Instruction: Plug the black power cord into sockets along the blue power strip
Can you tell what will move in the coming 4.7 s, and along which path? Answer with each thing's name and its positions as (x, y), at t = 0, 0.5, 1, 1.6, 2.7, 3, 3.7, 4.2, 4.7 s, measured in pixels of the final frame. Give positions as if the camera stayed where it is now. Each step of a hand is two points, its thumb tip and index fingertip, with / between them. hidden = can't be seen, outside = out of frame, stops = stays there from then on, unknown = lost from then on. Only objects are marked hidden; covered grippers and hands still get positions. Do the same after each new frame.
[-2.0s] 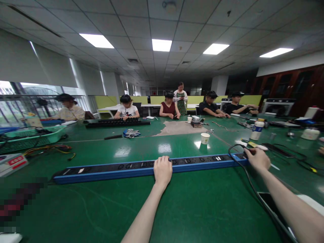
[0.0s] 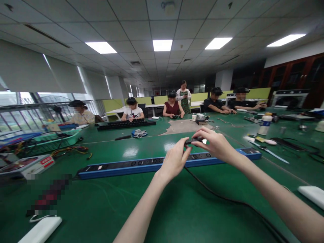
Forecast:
black power cord: (207, 188) (107, 214) (111, 215) (113, 215) (131, 204) (145, 194) (153, 185) (150, 185) (148, 184)
left hand: (191, 149)/(192, 139) (116, 146)/(116, 143) unknown
right hand: (195, 144)/(192, 138) (208, 152)/(206, 151) (212, 154)/(209, 152) stops

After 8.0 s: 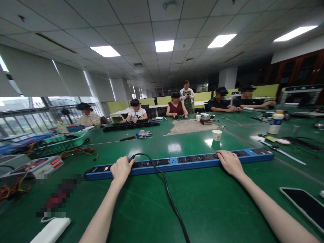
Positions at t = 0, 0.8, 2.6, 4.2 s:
black power cord: (167, 186) (190, 185) (178, 219) (204, 223)
left hand: (134, 158)/(129, 162) (143, 154)/(145, 152) (155, 164)/(154, 167) (176, 163)/(176, 161)

